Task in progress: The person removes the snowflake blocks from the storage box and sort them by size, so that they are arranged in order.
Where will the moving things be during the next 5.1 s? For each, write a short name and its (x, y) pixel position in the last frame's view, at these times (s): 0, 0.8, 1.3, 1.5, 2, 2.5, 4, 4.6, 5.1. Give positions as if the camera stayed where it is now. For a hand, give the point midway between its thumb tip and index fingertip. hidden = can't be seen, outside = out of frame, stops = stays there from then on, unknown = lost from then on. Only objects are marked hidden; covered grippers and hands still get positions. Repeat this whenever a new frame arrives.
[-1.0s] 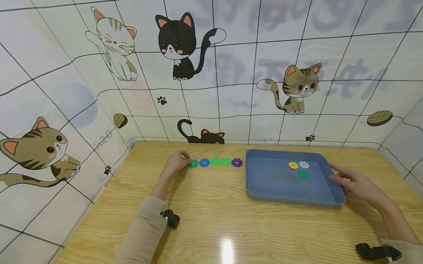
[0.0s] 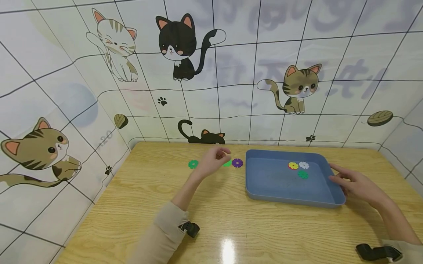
small dark green snowflake block: (303, 175) (303, 175) (303, 175) (303, 175) (303, 175) (304, 176) (229, 155) (191, 157) (182, 163)
left hand: (233, 156) (282, 169) (303, 175) (305, 174) (307, 176) (305, 174) (229, 154) (192, 158) (182, 163)

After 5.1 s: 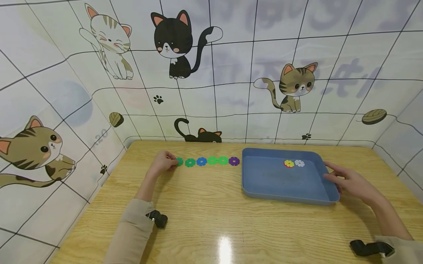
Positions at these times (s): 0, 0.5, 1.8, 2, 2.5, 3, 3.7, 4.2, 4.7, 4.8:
left hand: (179, 161) (180, 162) (219, 155) (231, 158) (263, 166) (287, 170) (291, 162) (294, 163) (292, 167) (290, 167)

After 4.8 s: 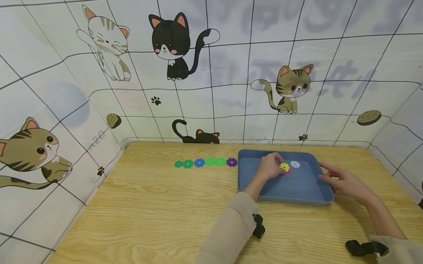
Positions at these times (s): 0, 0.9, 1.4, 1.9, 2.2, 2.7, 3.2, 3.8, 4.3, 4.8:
yellow snowflake block: (284, 166) (270, 162) (251, 155) (222, 151) (202, 153) (176, 158) (169, 163) stops
left hand: (287, 168) (272, 161) (253, 154) (222, 151) (203, 152) (176, 158) (169, 162) (169, 163) (180, 155) (205, 155)

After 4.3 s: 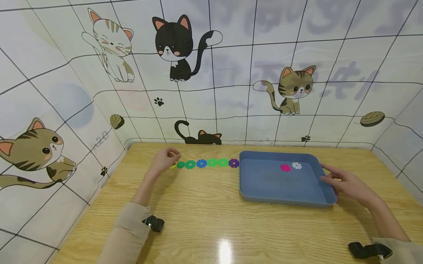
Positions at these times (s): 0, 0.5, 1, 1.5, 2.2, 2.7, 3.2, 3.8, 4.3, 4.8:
pink snowflake block: (285, 168) (285, 168) (285, 168) (285, 168) (285, 168) (285, 168) (283, 169) (275, 167) (258, 160) (232, 157)
left hand: (182, 156) (207, 156) (237, 160) (266, 166) (286, 169) (287, 167) (286, 169) (277, 165) (259, 159) (234, 155)

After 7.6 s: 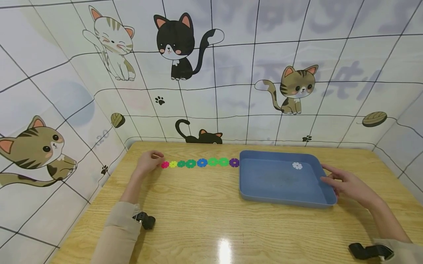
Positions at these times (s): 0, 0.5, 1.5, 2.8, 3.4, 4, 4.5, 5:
white snowflake block: (297, 166) (297, 166) (297, 166) (297, 166) (297, 165) (294, 172) (290, 173) (284, 168)
left hand: (166, 158) (184, 153) (247, 164) (299, 172) (303, 166) (300, 173) (297, 173) (289, 167)

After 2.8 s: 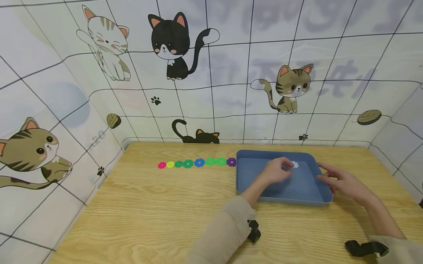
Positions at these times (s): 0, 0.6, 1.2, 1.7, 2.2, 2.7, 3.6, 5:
white snowflake block: (294, 164) (294, 164) (291, 171) (287, 172) (281, 167) (262, 158) (213, 153) (152, 162)
left hand: (296, 171) (300, 164) (297, 171) (293, 172) (285, 165) (266, 158) (215, 152) (152, 163)

